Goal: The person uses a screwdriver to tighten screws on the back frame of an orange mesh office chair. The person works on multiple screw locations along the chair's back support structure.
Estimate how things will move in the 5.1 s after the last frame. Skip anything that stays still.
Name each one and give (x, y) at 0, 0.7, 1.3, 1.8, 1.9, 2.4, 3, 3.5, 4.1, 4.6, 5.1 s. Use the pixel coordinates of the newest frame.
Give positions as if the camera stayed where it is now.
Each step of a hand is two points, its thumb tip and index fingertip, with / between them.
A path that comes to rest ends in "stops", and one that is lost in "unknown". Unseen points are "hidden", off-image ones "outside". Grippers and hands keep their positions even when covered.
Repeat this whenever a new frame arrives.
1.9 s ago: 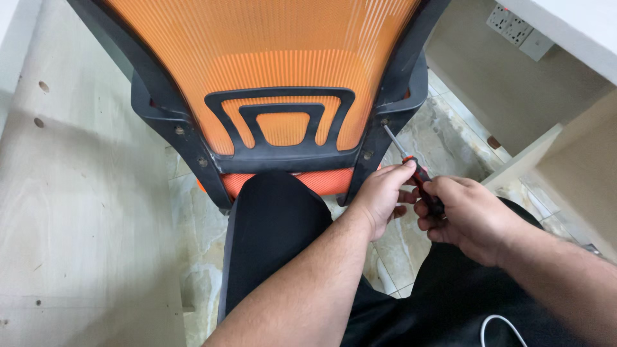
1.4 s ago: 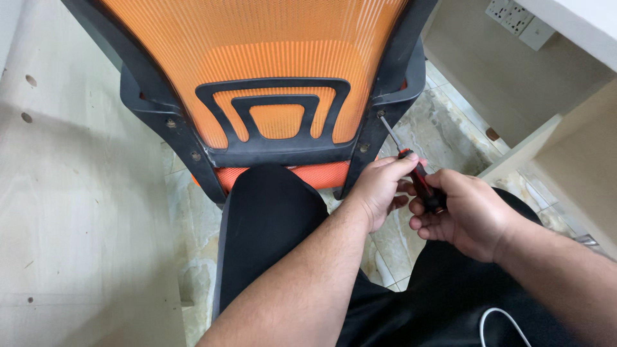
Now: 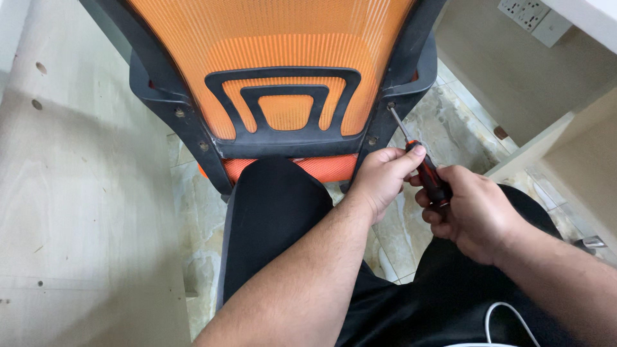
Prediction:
right hand: (438, 169)/(412, 181) (422, 176)/(422, 179) (446, 169)/(428, 179) (433, 170)/(417, 183) (430, 173)/(409, 186) (435, 180)/(409, 193) (424, 187)/(417, 187) (433, 177)/(419, 186) (435, 173)/(412, 182) (436, 174)/(418, 185) (441, 174)/(414, 184)

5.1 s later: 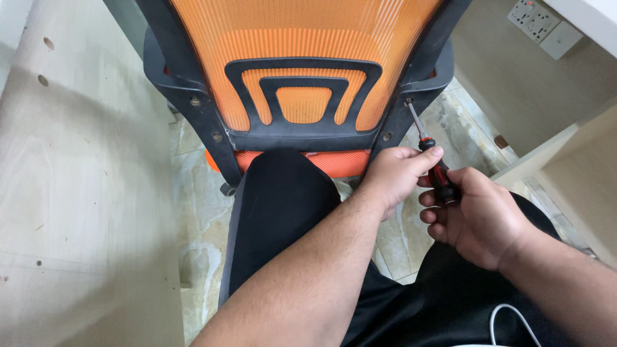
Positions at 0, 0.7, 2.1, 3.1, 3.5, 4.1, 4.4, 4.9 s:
right hand: (451, 176)/(423, 184) (442, 172)/(432, 185) (445, 177)/(431, 186) (442, 167)/(414, 178) (452, 170)/(429, 178) (447, 169)/(420, 181) (444, 178)/(433, 185) (447, 176)/(428, 190)

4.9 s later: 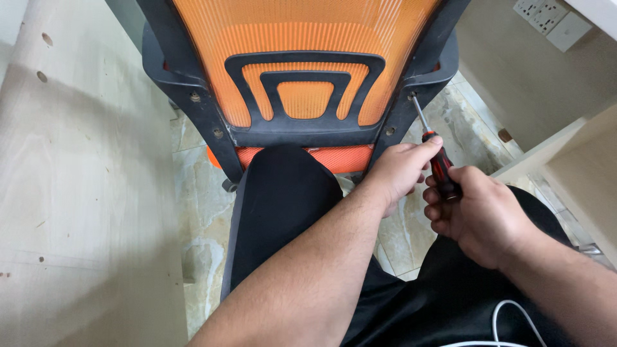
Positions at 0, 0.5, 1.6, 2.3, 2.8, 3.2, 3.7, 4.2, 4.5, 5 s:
red and black screwdriver: (434, 146) (434, 145) (434, 143) (431, 144) (434, 146) (439, 142) (439, 137) (456, 110) (368, 158) (344, 171)
orange mesh office chair: (306, 75) (306, 75) (306, 75) (306, 75) (306, 75) (306, 75) (316, 68) (343, 72) (343, 77) (348, 80)
left hand: (440, 140)/(436, 163) (438, 143)/(442, 167) (442, 151)/(441, 166) (449, 154)/(439, 165) (435, 150)/(436, 165) (432, 146)/(425, 153) (392, 155)/(386, 157) (343, 157)/(322, 149) (324, 159)/(280, 143) (307, 157)/(274, 145)
right hand: (450, 170)/(430, 184) (451, 170)/(430, 181) (454, 169)/(431, 179) (442, 174)/(434, 184) (446, 173)/(432, 178) (441, 161)/(435, 173) (438, 153)/(433, 163) (455, 127)/(448, 134) (392, 172)/(393, 182) (368, 184)/(370, 196)

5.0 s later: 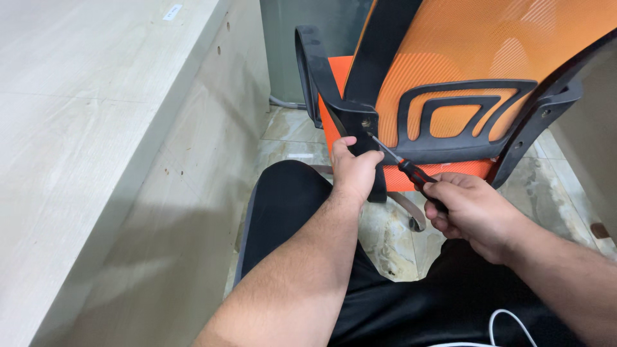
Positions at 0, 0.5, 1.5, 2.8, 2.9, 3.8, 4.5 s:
red and black screwdriver: (410, 170) (428, 174) (439, 177) (444, 191) (446, 191) (445, 189) (438, 192)
left hand: (379, 155)/(353, 140) (378, 139)/(354, 143) (388, 140)/(377, 150) (411, 158)/(377, 173) (413, 159)/(377, 175) (406, 154)/(414, 179) (423, 165)/(429, 171)
right hand: (428, 187)/(426, 197) (455, 195)/(452, 205) (460, 200)/(451, 208) (467, 203)/(456, 215) (458, 204)/(458, 206) (455, 201)/(453, 211) (454, 203)/(444, 220)

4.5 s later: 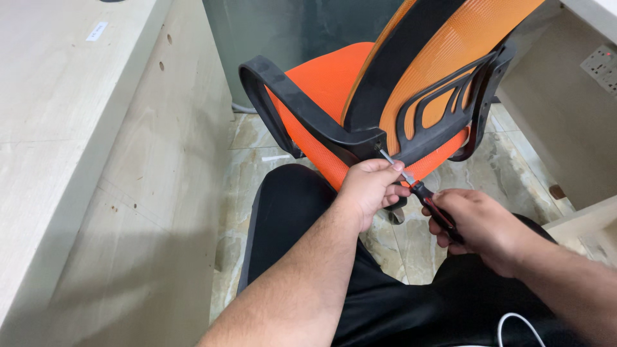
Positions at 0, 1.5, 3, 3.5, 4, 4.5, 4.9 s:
left hand: (399, 163)/(405, 168) (402, 164)/(409, 173) (409, 171)/(405, 181) (404, 166)/(400, 176) (408, 167)/(413, 172) (417, 170)/(417, 181) (424, 179)/(419, 186)
right hand: (434, 198)/(427, 216) (419, 203)/(429, 219) (431, 205)/(425, 216) (427, 209)/(431, 210) (442, 197)/(429, 213) stops

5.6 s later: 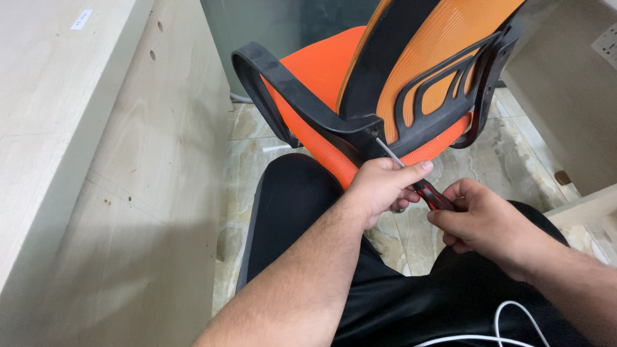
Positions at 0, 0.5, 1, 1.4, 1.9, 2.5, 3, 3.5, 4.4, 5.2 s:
right hand: (429, 213)/(439, 210) (423, 212)/(430, 200) (431, 192)/(431, 209) (433, 200)/(431, 206) (441, 185)/(434, 204) (431, 205)/(438, 199) (433, 205)/(438, 202) (431, 211)/(436, 205) (442, 189)/(439, 204) (440, 200)/(438, 198)

